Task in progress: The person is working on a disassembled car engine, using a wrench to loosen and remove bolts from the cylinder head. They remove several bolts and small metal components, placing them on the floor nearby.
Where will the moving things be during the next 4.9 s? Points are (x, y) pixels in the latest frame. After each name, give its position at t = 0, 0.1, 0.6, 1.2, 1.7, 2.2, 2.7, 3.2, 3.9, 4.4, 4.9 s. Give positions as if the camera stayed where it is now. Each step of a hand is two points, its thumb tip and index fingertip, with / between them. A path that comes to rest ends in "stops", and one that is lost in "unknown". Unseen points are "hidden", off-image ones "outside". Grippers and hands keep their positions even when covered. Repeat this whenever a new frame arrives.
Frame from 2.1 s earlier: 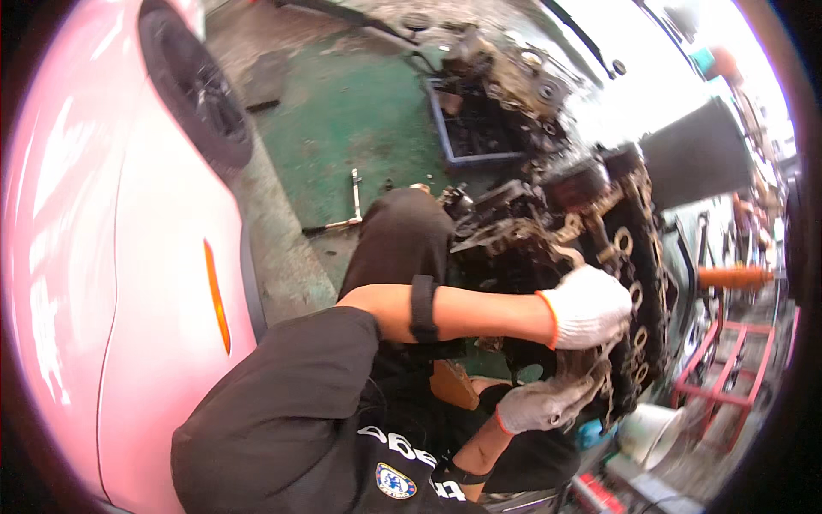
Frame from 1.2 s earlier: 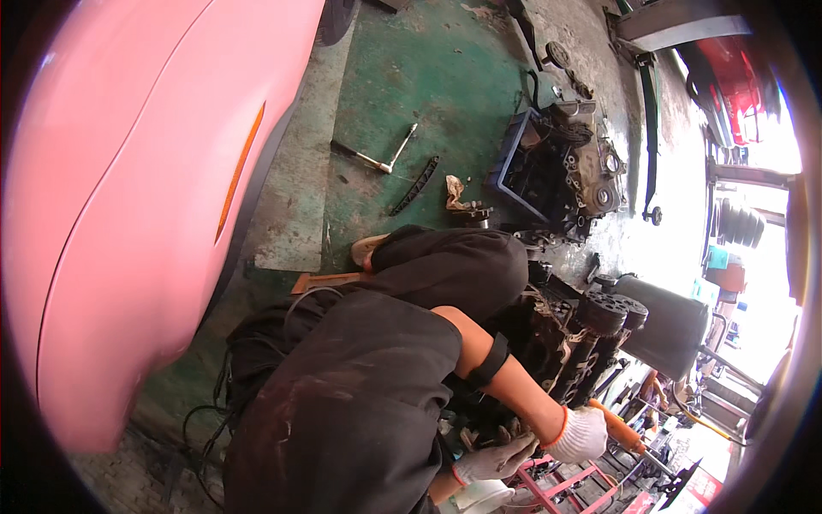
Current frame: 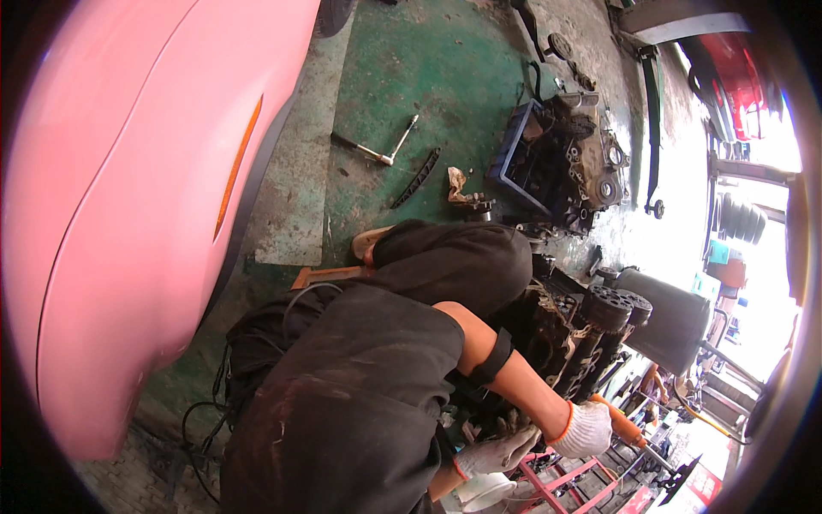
silver combination wrench: hidden hidden (477, 409) (510, 401) (520, 393) (527, 420) (508, 458) (532, 452) (521, 415) (528, 421) (527, 423)
left hand: (569, 449)/(576, 443) (568, 449)/(576, 443) (569, 420)/(572, 415) (564, 397)/(563, 385) (564, 390)/(565, 380) (558, 394)/(559, 383) (550, 396)/(558, 390) (548, 391)/(549, 395) (545, 395)/(549, 379) (545, 392)/(545, 379) (542, 391)/(553, 374)
right hand: (529, 431)/(537, 427) (527, 431)/(537, 426) (490, 421)/(502, 414) (513, 401)/(522, 392) (526, 392)/(533, 385) (527, 432)/(533, 414) (500, 464)/(511, 456) (521, 458)/(536, 454) (518, 423)/(524, 414) (523, 428)/(530, 418) (521, 431)/(528, 421)

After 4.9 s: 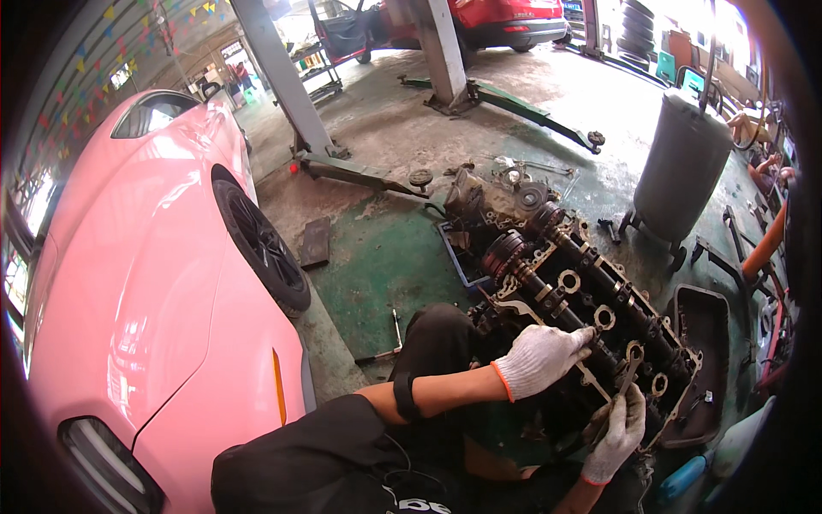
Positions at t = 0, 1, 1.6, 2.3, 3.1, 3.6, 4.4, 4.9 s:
silver combination wrench: (624, 384) (641, 403) (635, 396) (634, 391) (631, 392) (632, 394) (628, 396) (612, 393)
right hand: (624, 395)/(627, 382) (638, 410)/(642, 396) (636, 402)/(638, 389) (635, 400)/(635, 387) (628, 400)/(629, 387) (633, 400)/(632, 386) (630, 401)/(629, 389) (613, 397)/(611, 385)

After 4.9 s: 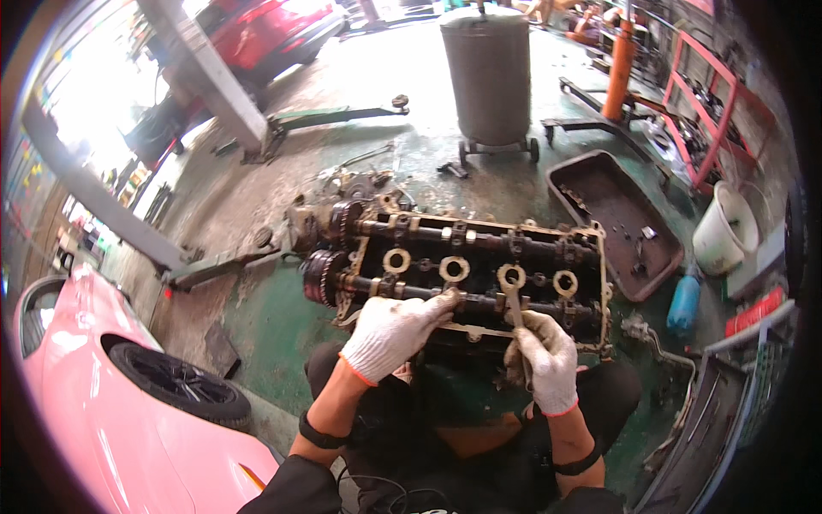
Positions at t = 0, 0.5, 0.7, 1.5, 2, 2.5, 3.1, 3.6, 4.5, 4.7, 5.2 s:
silver combination wrench: (518, 325) (510, 325) (505, 324) (505, 324) (504, 323) (504, 324) (512, 326) (526, 327) (489, 290) (487, 284) (498, 297)
left hand: (443, 319)/(450, 297) (446, 314)/(439, 292) (444, 317)/(444, 296) (441, 315)/(441, 295) (443, 314)/(440, 298) (448, 317)/(446, 294) (459, 314)/(448, 303) (466, 313)/(450, 302) (453, 316)/(452, 300) (464, 305)/(445, 295) (443, 309)/(444, 288)
right hand: (521, 328)/(512, 319) (515, 330)/(506, 317) (508, 330)/(500, 315) (506, 330)/(496, 318) (504, 330)/(497, 316) (505, 332)/(498, 319) (514, 328)/(505, 319) (525, 324)/(518, 316) (483, 297)/(483, 284) (480, 289)/(480, 281) (484, 274)/(482, 282)

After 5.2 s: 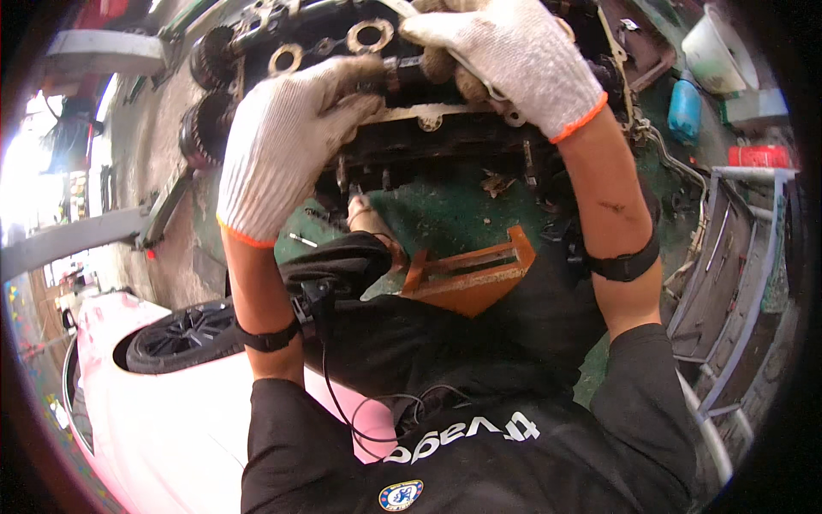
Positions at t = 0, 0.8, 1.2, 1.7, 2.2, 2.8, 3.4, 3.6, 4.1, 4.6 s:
silver combination wrench: (452, 54) (469, 47) (481, 41) (499, 23) (486, 27) (483, 25) (497, 34) (493, 31) (490, 31) (470, 19)
left hand: (372, 100)/(367, 72) (385, 105)/(379, 66) (390, 101)/(379, 87) (392, 111)/(380, 87) (389, 112)/(386, 81) (383, 117)/(381, 76) (391, 111)/(381, 72) (397, 108)/(379, 73) (394, 115)/(381, 80) (400, 111)/(387, 83)
right hand: (413, 20)/(418, 41) (433, 23)/(431, 23) (438, 13)/(439, 16) outside outside outside outside outside outside outside

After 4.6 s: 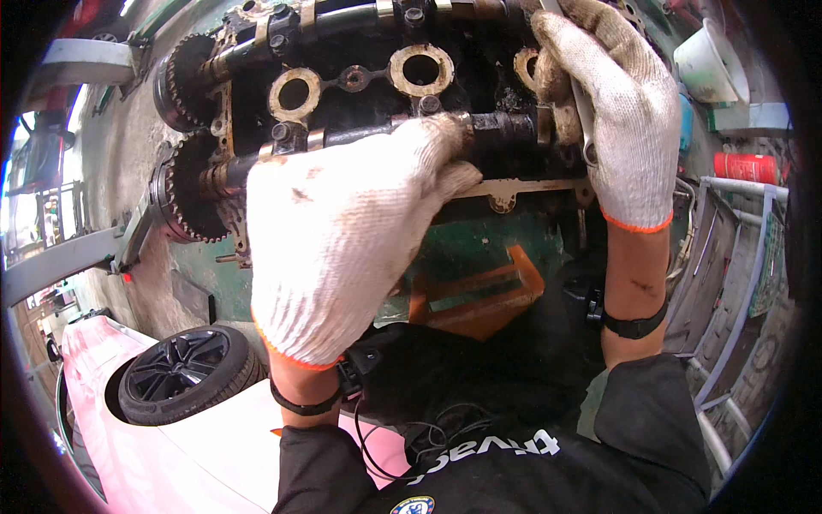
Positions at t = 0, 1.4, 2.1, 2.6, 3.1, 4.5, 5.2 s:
silver combination wrench: (575, 85) (570, 80) (577, 69) (358, 289) (322, 284) (388, 230) (414, 129)
dark camshaft cap bolt: hidden hidden (291, 183) (291, 183) (294, 186) (291, 182) (307, 167)
left hand: (458, 179)/(441, 139) (376, 110)/(346, 99) (158, 192)/(135, 127) (143, 136)/(191, 154) (279, 178)/(281, 169) (278, 168)/(276, 147) (309, 191)/(291, 149)
right hand: (572, 12)/(538, 4) (550, 14)/(528, 8) (564, 23)/(549, 7) (346, 300)/(352, 283) (308, 281)/(314, 279) (407, 253)/(394, 247) (555, 100)/(501, 74)

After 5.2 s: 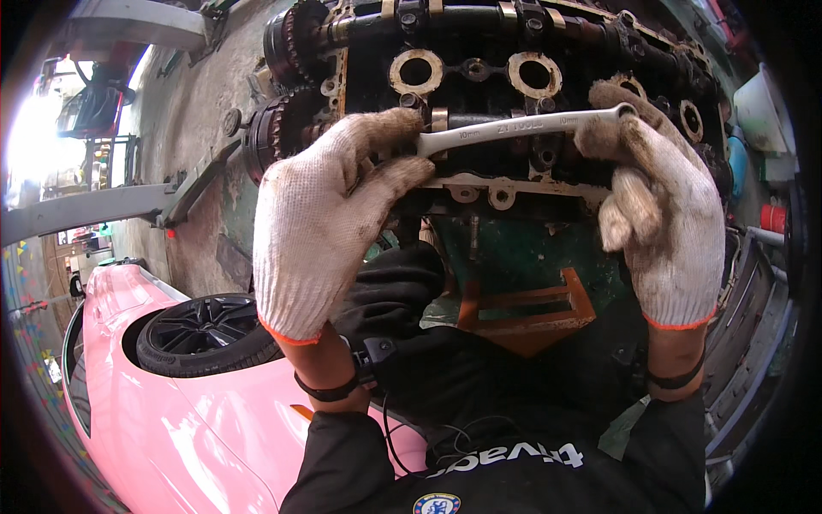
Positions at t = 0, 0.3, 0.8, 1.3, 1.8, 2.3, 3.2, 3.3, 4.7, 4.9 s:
silver combination wrench: (520, 127) (509, 102) (448, 71) (315, 81) (503, 162) (694, 126) (683, 125) (681, 124) (451, 252) (415, 260)
dark camshaft cap bolt: (410, 145) (408, 148) (440, 149) hidden hidden hidden hidden hidden (414, 150) (414, 150)
left hand: (414, 166)/(400, 123) (423, 168)/(397, 156) (402, 177)/(390, 139) (179, 123)/(177, 97) (160, 168)/(155, 135) (401, 166)/(424, 114) (413, 155)/(395, 128) (413, 159)/(395, 132) (375, 137)/(376, 113) (322, 176)/(326, 146)
right hand: (645, 123)/(599, 92) (626, 85)/(577, 49) outside (337, 110)/(345, 96) (534, 204)/(509, 181) (731, 97)/(666, 86) (710, 113)/(667, 82) (708, 113)/(666, 82) (420, 271)/(433, 209) (381, 268)/(406, 202)

